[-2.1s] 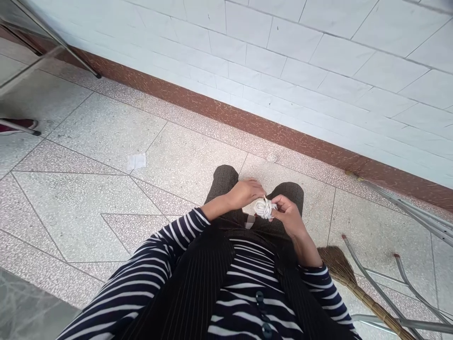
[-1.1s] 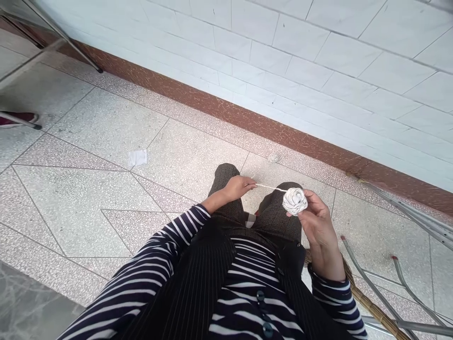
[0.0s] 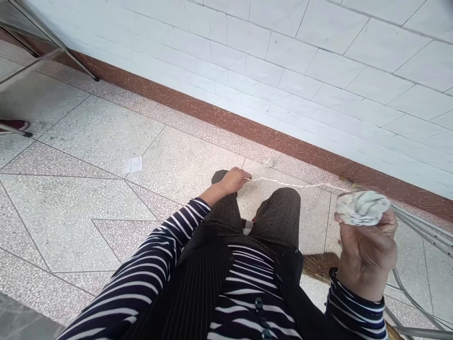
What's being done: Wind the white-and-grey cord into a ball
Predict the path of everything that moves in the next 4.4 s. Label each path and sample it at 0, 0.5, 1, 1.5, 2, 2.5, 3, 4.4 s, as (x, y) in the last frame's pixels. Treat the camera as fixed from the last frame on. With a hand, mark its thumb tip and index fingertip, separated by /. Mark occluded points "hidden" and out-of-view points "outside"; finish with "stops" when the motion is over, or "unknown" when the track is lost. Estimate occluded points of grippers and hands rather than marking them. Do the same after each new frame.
white-and-grey cord ball: (362, 208) (303, 193) (424, 222) (296, 181) (258, 209) (275, 193) (269, 206) (282, 183)
left hand: (250, 182)/(253, 181) (264, 201)/(261, 209) (245, 159)/(247, 160) (272, 205)/(267, 212) (263, 190)/(262, 194) (259, 208)/(257, 211) (258, 196)/(258, 198) (276, 191)/(279, 187)
right hand: (346, 216)/(359, 201) (301, 201)/(307, 191) (407, 221)/(415, 217) (293, 187)/(300, 179) (263, 213)/(262, 206) (275, 199)/(278, 193) (271, 214)/(274, 205) (283, 191)/(288, 183)

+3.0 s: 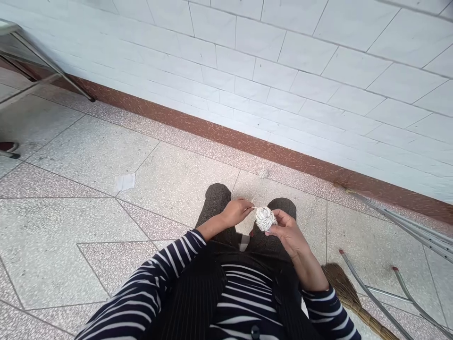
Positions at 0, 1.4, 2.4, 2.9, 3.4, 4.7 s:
white-and-grey cord ball: (265, 218) (275, 195) (293, 189) (258, 224) (268, 210) (267, 232)
left hand: (253, 209)/(254, 210) (271, 203)/(273, 198) (256, 216)/(253, 221) (255, 207)/(256, 210) (256, 221)/(252, 227) (255, 208)/(260, 208)
right hand: (266, 227)/(269, 218) (275, 203)/(281, 194) (289, 197)/(290, 191) (261, 229)/(259, 219) (269, 214)/(269, 202) (268, 243)/(268, 228)

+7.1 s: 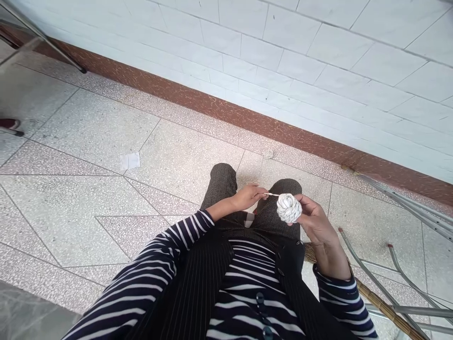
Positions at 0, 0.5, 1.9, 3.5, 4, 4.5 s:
white-and-grey cord ball: (289, 208) (339, 210) (278, 179) (370, 231) (444, 240) outside
left hand: (266, 195)/(267, 201) (253, 170)/(255, 172) (264, 192)/(259, 197) (243, 155)/(249, 155) (240, 154)/(247, 155) (239, 153)/(246, 150)
right hand: (287, 218)/(288, 204) (339, 217)/(330, 197) (278, 183)/(278, 176) unknown

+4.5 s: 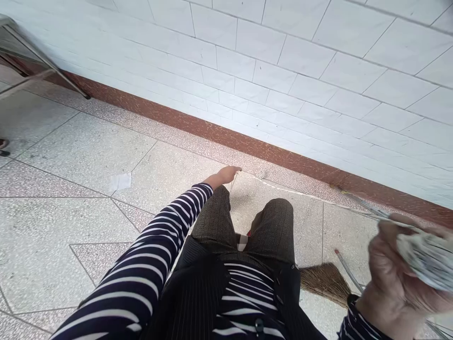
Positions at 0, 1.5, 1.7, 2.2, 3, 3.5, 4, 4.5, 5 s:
white-and-grey cord ball: (428, 257) (269, 223) (289, 204) (258, 220) (302, 193) (326, 198) (353, 200) (428, 213) (289, 186)
left hand: (234, 174)/(241, 171) (256, 204)/(256, 208) (257, 216)/(256, 222) (254, 204)/(254, 209) (252, 207)/(252, 211) (246, 197)/(254, 195) (244, 191)/(251, 188) (228, 179)/(232, 175) (273, 190)/(280, 183)
right hand: (422, 250)/(428, 234) (267, 230)/(269, 218) (285, 213)/(289, 202) (260, 226)/(258, 217) (299, 200)/(302, 191) (322, 206)/(326, 199) (347, 208)/(353, 198) (429, 217)/(452, 212) (288, 194)/(295, 180)

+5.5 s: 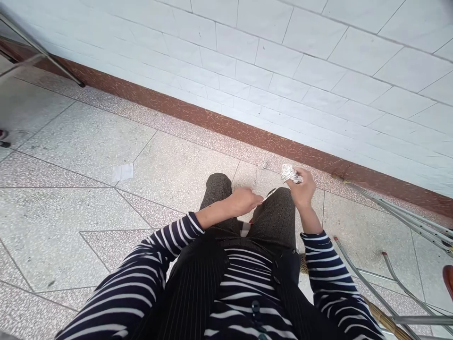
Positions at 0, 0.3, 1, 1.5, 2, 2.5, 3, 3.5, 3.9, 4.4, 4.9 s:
white-and-grey cord ball: (290, 174) (260, 199) (287, 179) (266, 208) (266, 207) (264, 206) (269, 205) (285, 203) (280, 181) (260, 209) (290, 189)
right hand: (288, 179)/(292, 169) (265, 204)/(262, 192) (287, 185)/(290, 177) (268, 214)/(266, 205) (267, 209)/(266, 198) (269, 206)/(268, 198) (270, 211)/(271, 197) (285, 209)/(286, 194) (275, 186)/(284, 177) (260, 217)/(261, 201) (293, 193)/(293, 188)

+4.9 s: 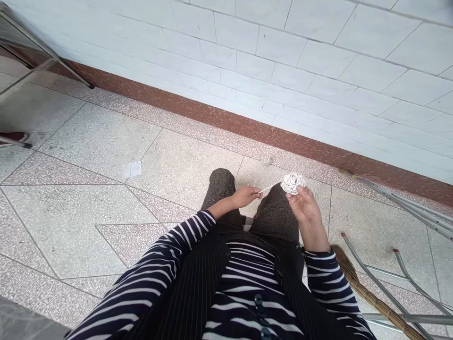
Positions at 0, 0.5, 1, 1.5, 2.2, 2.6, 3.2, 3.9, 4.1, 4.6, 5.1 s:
white-and-grey cord ball: (293, 183) (319, 199) (341, 190) (281, 179) (269, 195) (283, 198) (260, 207) (287, 196) (297, 174) (265, 203) (286, 197)
left hand: (259, 195)/(260, 199) (249, 181)/(256, 182) (243, 169)/(250, 171) (278, 186)/(282, 178) (263, 191)/(267, 194) (266, 197)/(267, 202) (260, 193)/(260, 197) (256, 186)/(257, 189) (256, 197)/(255, 200) (259, 182)/(260, 185) (259, 184)/(262, 186)
right hand: (296, 186)/(296, 181) (321, 206)/(322, 189) (346, 196)/(348, 181) (281, 186)/(288, 172) (266, 200)/(270, 188) (285, 203)/(285, 191) (263, 210)/(263, 202) (288, 206)/(289, 188) (292, 179)/(305, 176) (267, 207)/(268, 197) (288, 206)/(286, 183)

